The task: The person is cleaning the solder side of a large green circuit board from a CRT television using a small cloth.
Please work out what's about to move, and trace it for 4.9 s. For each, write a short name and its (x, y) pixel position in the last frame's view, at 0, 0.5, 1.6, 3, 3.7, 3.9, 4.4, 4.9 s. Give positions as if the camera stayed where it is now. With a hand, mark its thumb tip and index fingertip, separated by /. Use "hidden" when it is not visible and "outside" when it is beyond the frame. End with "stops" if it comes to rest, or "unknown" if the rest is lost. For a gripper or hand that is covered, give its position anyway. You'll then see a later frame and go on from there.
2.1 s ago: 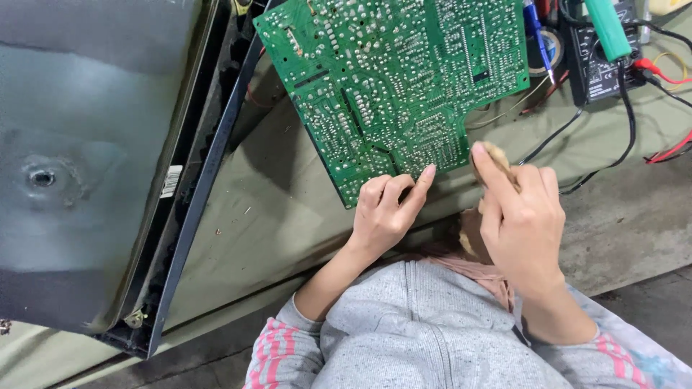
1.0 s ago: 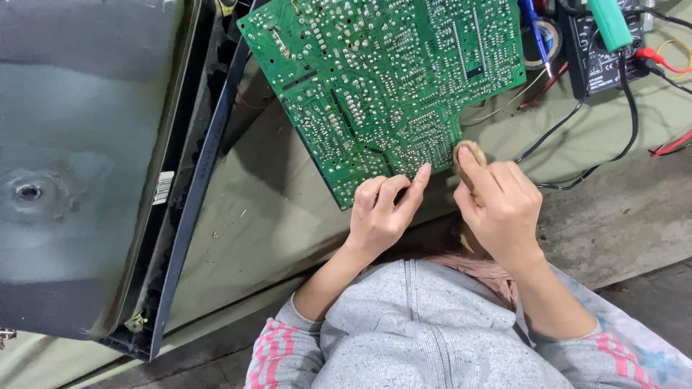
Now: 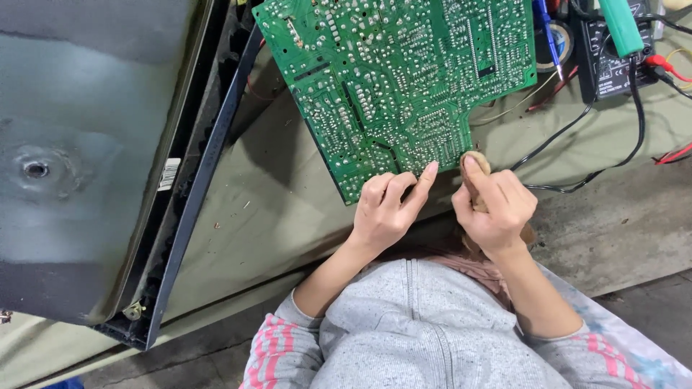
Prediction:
small tan-brown cloth: (476, 188) (472, 192) (480, 171) (478, 197) (466, 196) (471, 182) (464, 195) (455, 171)
right hand: (471, 175)/(465, 162) (466, 179)/(457, 165) (474, 152)/(469, 145) (461, 181)/(452, 170) (454, 185)/(442, 175) (457, 166)/(443, 153) (459, 185)/(445, 178) (460, 174)/(445, 161)

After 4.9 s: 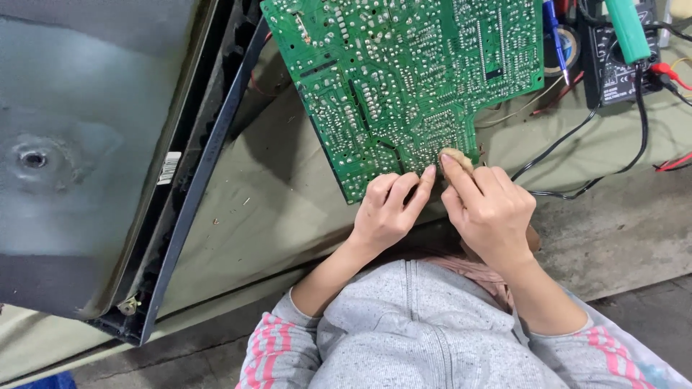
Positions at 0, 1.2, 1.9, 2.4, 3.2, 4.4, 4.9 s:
small tan-brown cloth: (458, 173) (463, 195) (462, 178) (477, 183) (461, 168) (478, 172) (464, 185)
right hand: (464, 176)/(449, 163) (457, 185)/(455, 180) (461, 186)/(446, 167) (472, 183)/(467, 166) (457, 175)/(446, 152) (472, 176)/(461, 150) (458, 189)/(445, 170)

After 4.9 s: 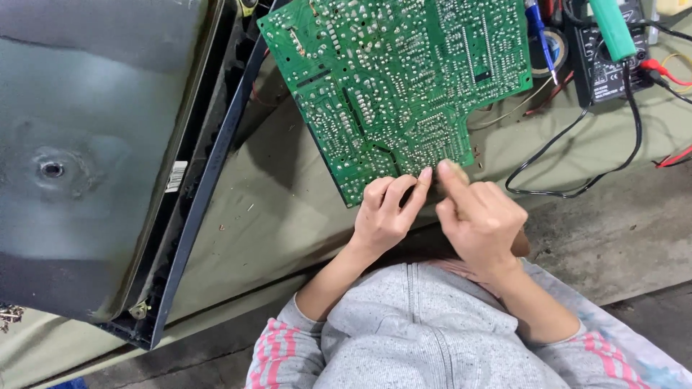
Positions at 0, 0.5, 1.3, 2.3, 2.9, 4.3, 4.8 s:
small tan-brown cloth: (458, 184) (481, 182) (476, 156) (470, 166) (482, 166) (485, 181) (479, 176)
left hand: (416, 182)/(428, 172) (421, 182)/(428, 172) (426, 169)/(430, 172) (426, 172)/(430, 173) (427, 170)/(429, 174) (424, 179)/(431, 172) (418, 180)/(429, 171)
right hand: (454, 188)/(439, 169) (471, 167)/(456, 149) (471, 141)/(453, 121) (463, 144)/(446, 132) (471, 140)/(453, 129) stops

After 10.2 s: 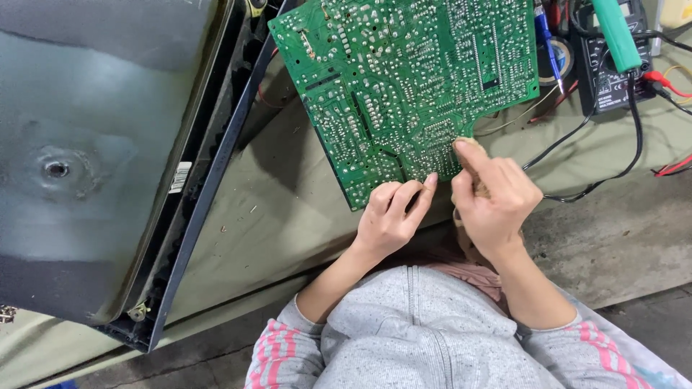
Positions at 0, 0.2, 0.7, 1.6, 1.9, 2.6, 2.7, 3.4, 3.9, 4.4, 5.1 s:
small tan-brown cloth: (479, 187) (484, 188) (473, 188) (482, 191) (481, 187) (481, 188) (481, 184) (479, 195) (494, 193) (488, 207) (493, 197)
right hand: (467, 163)/(456, 149) (477, 165)/(464, 148) (472, 168)/(462, 150) (482, 172)/(468, 160) (483, 168)/(470, 152) (480, 172)/(467, 156) (480, 164)/(468, 149) (476, 178)/(467, 164) (484, 171)/(477, 155) (481, 159)/(473, 137) (484, 174)/(476, 154)

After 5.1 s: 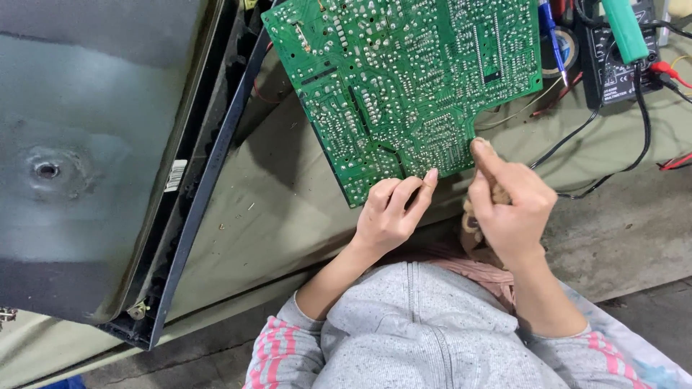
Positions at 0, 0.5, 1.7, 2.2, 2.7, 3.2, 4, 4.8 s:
small tan-brown cloth: (493, 194) (480, 200) (468, 214) (457, 214) (448, 211) (444, 213) (436, 211) (427, 211)
left hand: (425, 180)/(435, 174) (424, 185)/(433, 174) (383, 184)/(320, 141) (412, 201)/(305, 144) (411, 192)/(313, 145) (411, 192)/(315, 149) (410, 190)/(318, 147) (404, 191)/(317, 148)
right hand: (484, 170)/(476, 151) (473, 182)/(470, 160) (455, 199)/(464, 167) (444, 198)/(444, 171) (447, 195)/(433, 175) (444, 197)/(427, 182) (432, 193)/(417, 184) (423, 193)/(404, 182)

